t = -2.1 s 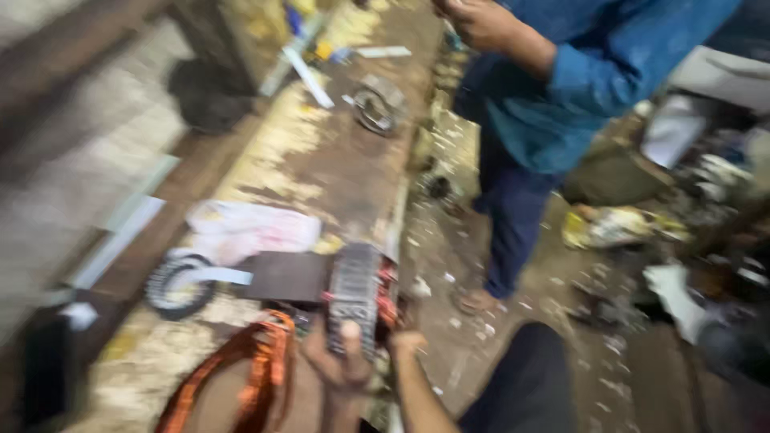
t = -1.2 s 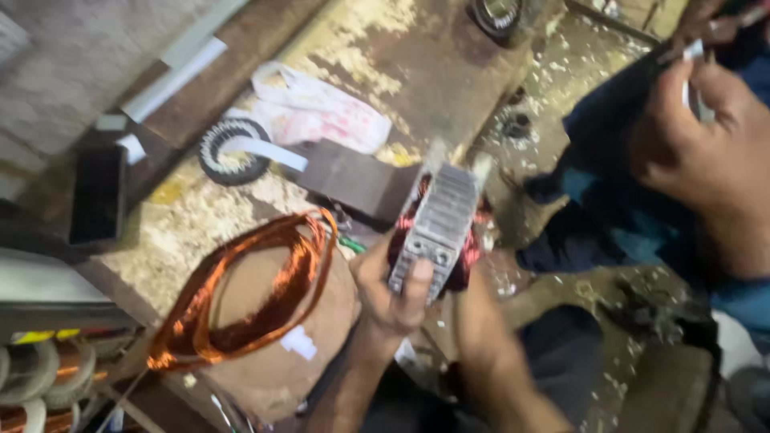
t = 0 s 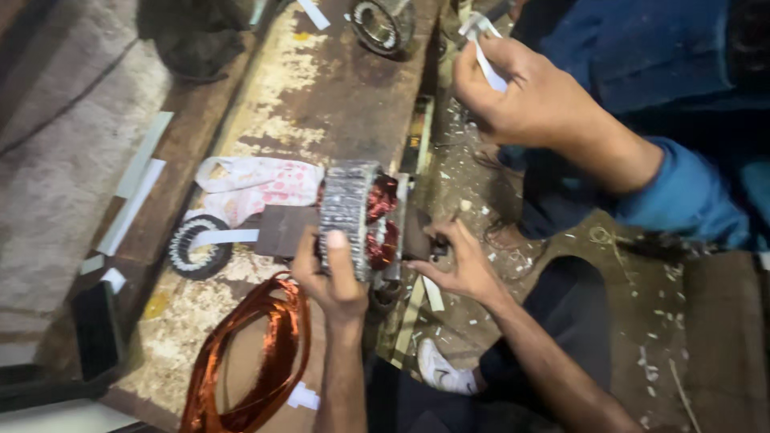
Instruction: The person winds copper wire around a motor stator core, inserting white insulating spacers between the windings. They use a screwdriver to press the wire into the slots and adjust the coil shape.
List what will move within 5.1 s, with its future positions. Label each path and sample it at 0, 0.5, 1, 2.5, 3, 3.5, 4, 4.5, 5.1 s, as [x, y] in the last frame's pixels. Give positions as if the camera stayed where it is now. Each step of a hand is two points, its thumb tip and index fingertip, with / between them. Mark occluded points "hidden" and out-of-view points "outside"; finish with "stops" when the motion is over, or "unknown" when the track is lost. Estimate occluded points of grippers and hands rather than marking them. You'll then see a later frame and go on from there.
motor stator core with copper windings: [357, 220] [340, 281] [355, 264] hidden [320, 284] [298, 268] stops
metal vise handle: [448, 235] [437, 237] [465, 234] [442, 261] [436, 283] hidden hidden hidden [412, 281]
left hand: [334, 225]/[345, 239] [263, 284]/[306, 255] [269, 282]/[318, 291] unknown
right hand: [399, 256]/[420, 210] [399, 259]/[409, 237] [456, 240]/[443, 234] [418, 216]/[413, 220] [428, 276]/[420, 324] [442, 233]/[436, 227] [426, 262]/[427, 250] [395, 300]/[404, 251] [414, 335]/[410, 298]

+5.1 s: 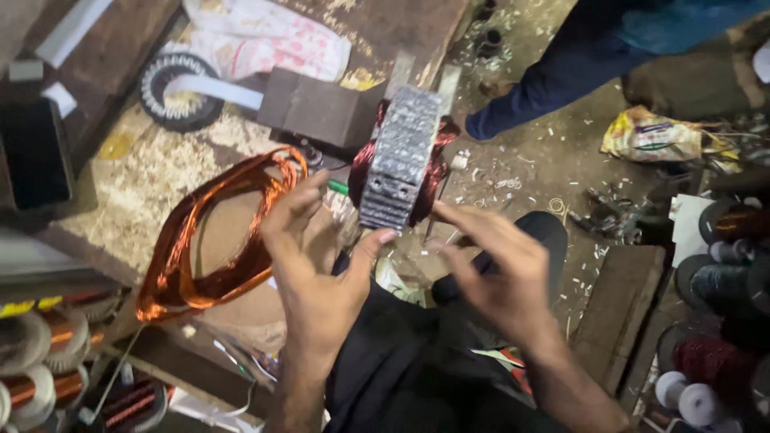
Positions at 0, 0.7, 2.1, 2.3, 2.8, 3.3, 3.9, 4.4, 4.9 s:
green-handled screwdriver: [336, 186] [336, 186] [336, 186] [336, 186] [336, 186] [336, 186] [336, 186] [365, 204] [487, 282]
left hand: [382, 238]/[321, 198] [420, 248]/[432, 227] [432, 246]/[430, 226] [422, 256]/[417, 243] [455, 321]/[447, 316] [443, 349]/[432, 349] [432, 321]/[422, 322] [356, 278]/[339, 267] [408, 165]/[350, 129]
right hand: [435, 247]/[447, 210] [449, 239]/[445, 218] [430, 270]/[448, 231] [431, 258]/[448, 239] [434, 247]/[455, 226] [453, 249]/[469, 241] [453, 229]/[459, 221] [375, 215]/[369, 191] [482, 284]/[490, 259]

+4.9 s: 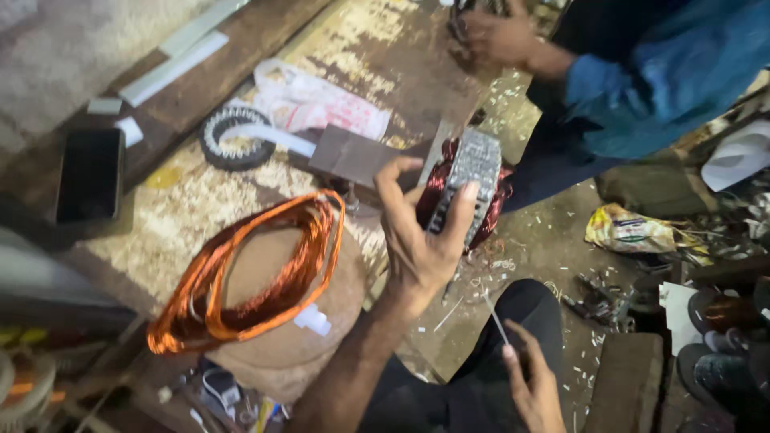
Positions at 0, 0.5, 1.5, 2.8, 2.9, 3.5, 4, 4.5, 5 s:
green-handled screwdriver: [508, 343] [488, 263] [501, 255] [509, 268] [502, 279] [517, 268] [575, 301] [432, 280] [363, 227]
left hand: [471, 189]/[419, 158] [436, 200]/[408, 169] [433, 202]/[405, 215] [404, 227]/[388, 221] [409, 221]/[390, 208] [405, 244]/[386, 193] [360, 261]/[346, 209] [259, 238]/[241, 219] [245, 229]/[242, 212]
right hand: [503, 343]/[508, 318] [497, 285]/[497, 258] [485, 252]/[472, 230] [490, 268]/[459, 249] [474, 271]/[454, 250] [484, 268]/[456, 246] [569, 311]/[552, 289] [432, 285]/[435, 284] [407, 258]/[417, 225]

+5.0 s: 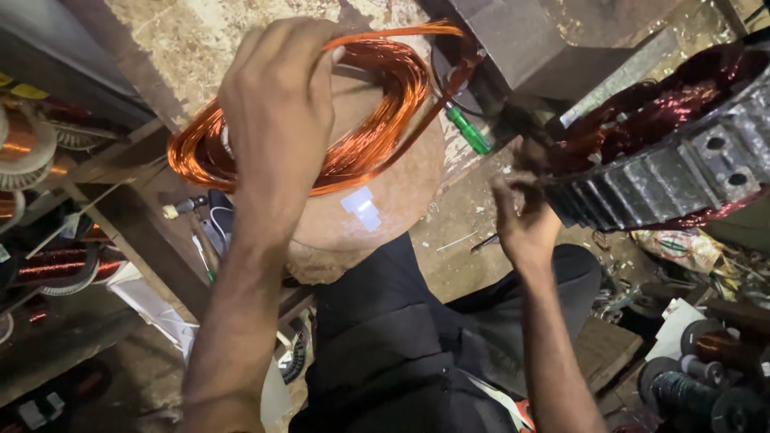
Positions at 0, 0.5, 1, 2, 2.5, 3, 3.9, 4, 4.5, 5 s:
thin copper wire coil: [349, 106] [362, 256] [594, 413] [547, 283] [556, 266] [544, 281] [513, 282] [537, 280] [511, 262] [504, 271]
left hand: [328, 57]/[333, 28] [379, 305]/[400, 255] [536, 337]/[514, 306] [514, 224]/[535, 262] [587, 251]/[591, 285] [582, 245]/[574, 283] [486, 314]/[489, 322] [471, 300]/[475, 321] [448, 245]/[441, 276] [465, 260]/[442, 288]
right hand: [489, 181]/[521, 147] [459, 370]/[495, 301] outside [609, 308]/[597, 308] [463, 293]/[475, 268] [480, 292]/[464, 289] [537, 266]/[539, 240] [586, 269]/[606, 236] [532, 289]/[550, 263] [515, 290]/[518, 284]

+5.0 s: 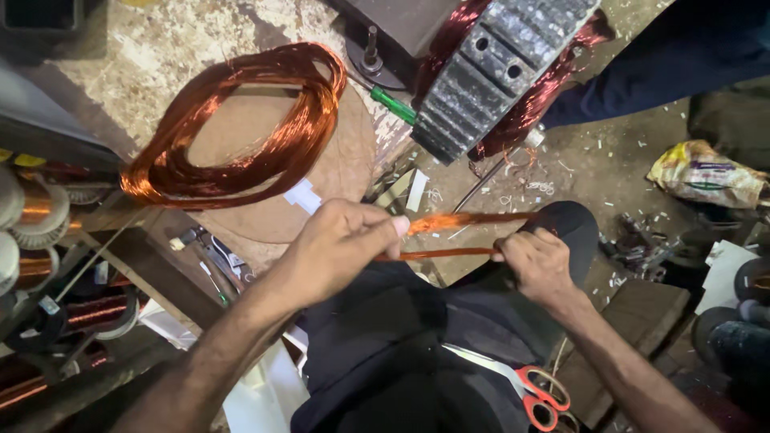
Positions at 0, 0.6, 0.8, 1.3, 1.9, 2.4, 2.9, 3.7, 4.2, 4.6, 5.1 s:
thin copper wire coil: [463, 235] [441, 248] [453, 224] [494, 202] [473, 209] [539, 221] [569, 236] [596, 200] [596, 196] [600, 194] [622, 181]
left hand: [398, 226]/[389, 258] [432, 227]/[426, 249] [410, 214]/[407, 248] [405, 218]/[418, 234] [374, 209]/[378, 211] [218, 77]/[215, 38] [445, 96]/[483, 55] [427, 119]/[438, 107] [400, 107]/[409, 95] [409, 111]/[423, 101] [377, 95]/[429, 89]
right hand: [489, 254]/[489, 247] [450, 243]/[450, 229] [499, 217]/[495, 202] [379, 278]/[427, 213] [401, 231]/[415, 201] [515, 202]/[558, 182] [482, 183]/[518, 131] [476, 188]/[503, 144] [485, 202]/[479, 167] [502, 215]/[506, 170] [531, 231]/[518, 196]

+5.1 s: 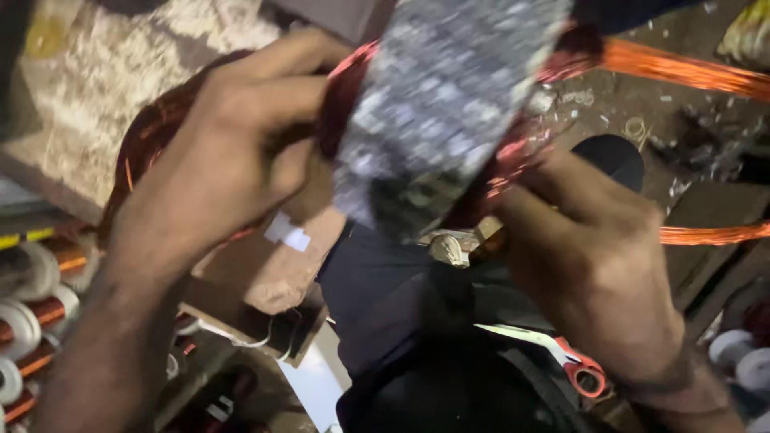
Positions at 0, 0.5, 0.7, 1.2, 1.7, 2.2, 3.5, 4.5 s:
thin copper wire coil: [662, 150] [600, 126] [600, 126] [600, 126] [600, 126] [600, 126] [623, 173] [629, 171]
small white insulating spacer: hidden [266, 233] [293, 204] [405, 275] [428, 305] [442, 318] hidden hidden
left hand: [313, 131]/[372, 112] [266, 266]/[261, 244] [279, 272]/[263, 253] [412, 284]/[391, 244] [403, 290]/[411, 288] [405, 300]/[422, 302] [354, 124]/[354, 56] [365, 132]/[355, 90]
right hand: [540, 240]/[516, 211] [345, 292]/[311, 236] [351, 248]/[319, 207] [440, 266]/[432, 249] [447, 297]/[443, 286] [472, 323]/[464, 305] [513, 262]/[542, 225] [528, 269]/[494, 220]

